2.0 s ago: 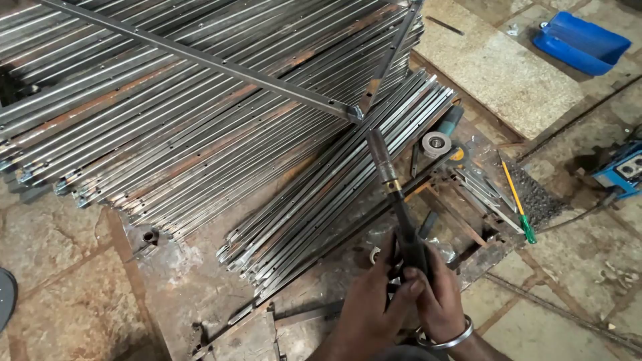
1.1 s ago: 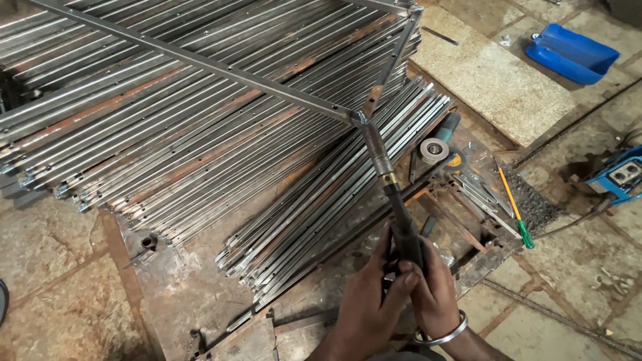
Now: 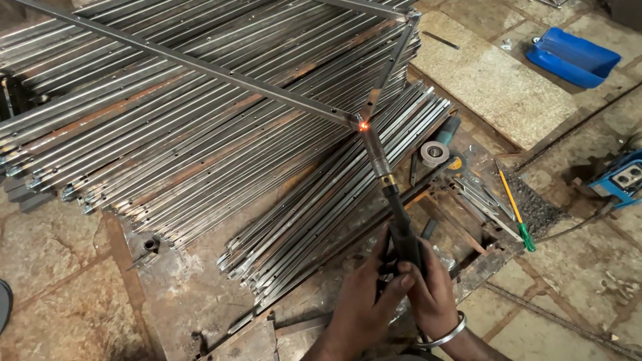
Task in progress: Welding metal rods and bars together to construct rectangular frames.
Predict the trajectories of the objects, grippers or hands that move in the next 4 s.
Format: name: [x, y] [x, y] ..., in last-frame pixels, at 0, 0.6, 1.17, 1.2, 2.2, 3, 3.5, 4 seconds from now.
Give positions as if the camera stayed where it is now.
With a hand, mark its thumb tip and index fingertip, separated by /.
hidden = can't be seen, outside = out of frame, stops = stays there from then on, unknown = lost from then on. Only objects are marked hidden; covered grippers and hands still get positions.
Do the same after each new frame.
MIG welding torch: [397, 211] [397, 216] [392, 212] [390, 212] [397, 215] [401, 208] [387, 209] [383, 208]
left hand: [411, 273]/[385, 224] [407, 274]/[380, 226] [403, 273]/[376, 224] [403, 274]/[375, 224] [407, 275]/[380, 225] [412, 281]/[384, 225] [408, 273]/[376, 226] [400, 274]/[371, 223]
right hand: [411, 263]/[411, 236] [404, 263]/[401, 237] [400, 261]/[395, 237] [398, 262]/[393, 238] [402, 260]/[396, 238] [404, 257]/[399, 241] [398, 256]/[399, 232] [389, 252]/[391, 230]

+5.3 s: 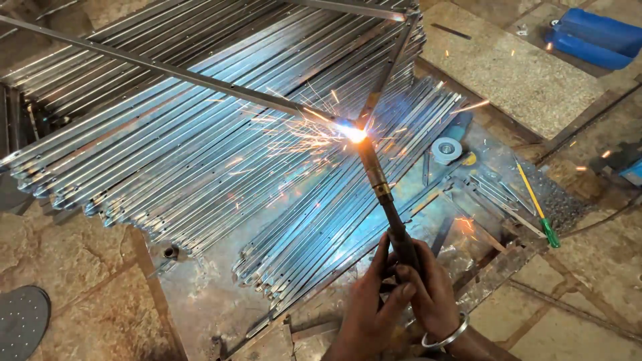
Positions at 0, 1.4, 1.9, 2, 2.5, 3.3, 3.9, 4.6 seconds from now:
MIG welding torch: [393, 219] [430, 249] [440, 252] [440, 248] [377, 238] [331, 268] stops
rectangular metal frame: [196, 78] [196, 78] [92, 81] [85, 110] [73, 166] [44, 258] [60, 233] [36, 250]
left hand: [410, 284]/[383, 234] [223, 118]/[232, 122] [128, 143]/[162, 135] [99, 170]/[136, 155] [240, 268]/[255, 250] [210, 290]/[144, 283] [203, 268]/[155, 252] [214, 279]/[162, 265]
right hand: [402, 264]/[398, 241] [437, 278]/[429, 278] [449, 291]/[445, 278] [450, 288]/[444, 285] [403, 275]/[392, 258] [356, 293]/[345, 294] [352, 291]/[336, 287] [354, 293]/[339, 289]

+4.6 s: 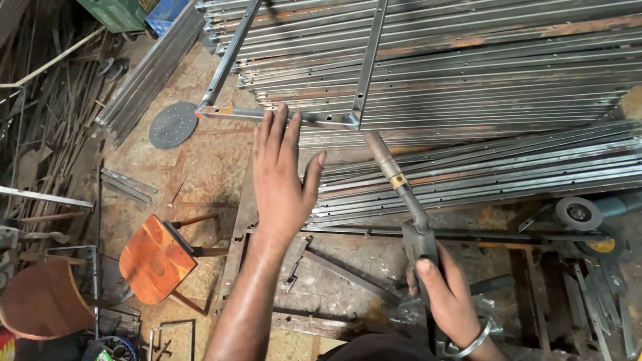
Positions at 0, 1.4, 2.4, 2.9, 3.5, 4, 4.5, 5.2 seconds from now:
MIG welding torch: [419, 219] [418, 216] [417, 218] [416, 218] [414, 215] [414, 214] [431, 208] [407, 221]
left hand: [323, 154]/[296, 114] [420, 262]/[391, 216] [419, 267]/[393, 219] [418, 267]/[393, 219] [416, 264]/[390, 217] [414, 262]/[385, 211] [417, 267]/[394, 215] [409, 284]/[392, 232]
right hand: [422, 259]/[409, 245] [423, 256]/[412, 239] [422, 260]/[408, 244] [423, 262]/[407, 247] [421, 261]/[405, 248] [421, 259]/[409, 256] [435, 256]/[423, 238] [412, 258]/[406, 252]

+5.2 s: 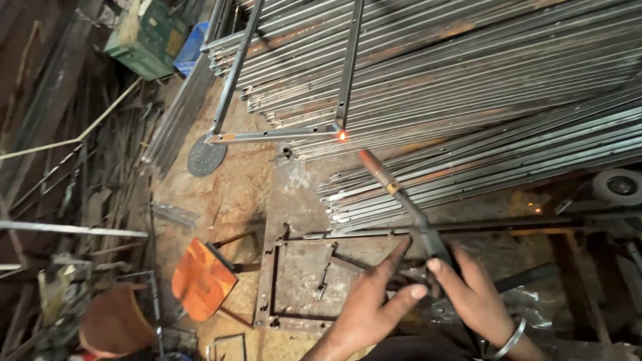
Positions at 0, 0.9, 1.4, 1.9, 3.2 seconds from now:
MIG welding torch: [421, 223] [413, 203] [410, 201] [433, 200] outside
left hand: [424, 291]/[403, 238] [432, 289]/[409, 228] [430, 286]/[406, 226] [443, 318]/[432, 257] [402, 322]/[401, 280]
right hand: [431, 261]/[426, 255] [424, 237]/[408, 233] [421, 235]/[406, 227] [444, 227]/[434, 239] outside

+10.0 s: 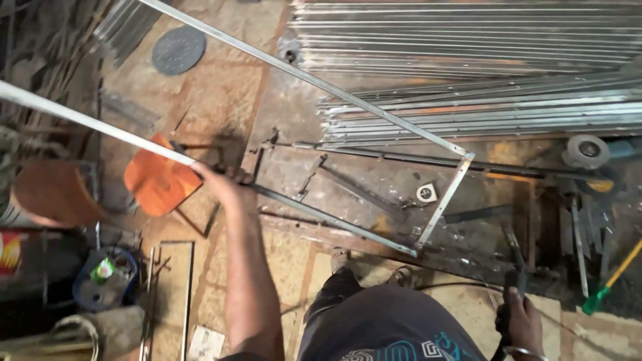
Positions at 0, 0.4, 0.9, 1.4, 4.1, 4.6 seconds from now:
MIG welding torch: [518, 273] [498, 285] [486, 335] [498, 337] outside outside
rectangular metal frame: [216, 173] [258, 180] [300, 170] [295, 153] [299, 195] [299, 195]
left hand: [191, 165]/[218, 161] [234, 166]/[256, 175] [278, 149]/[295, 159] [301, 144]/[298, 152] [292, 217]/[294, 196] [284, 220]/[285, 195]
right hand: [514, 289]/[504, 300] [497, 307]/[488, 318] outside outside outside outside

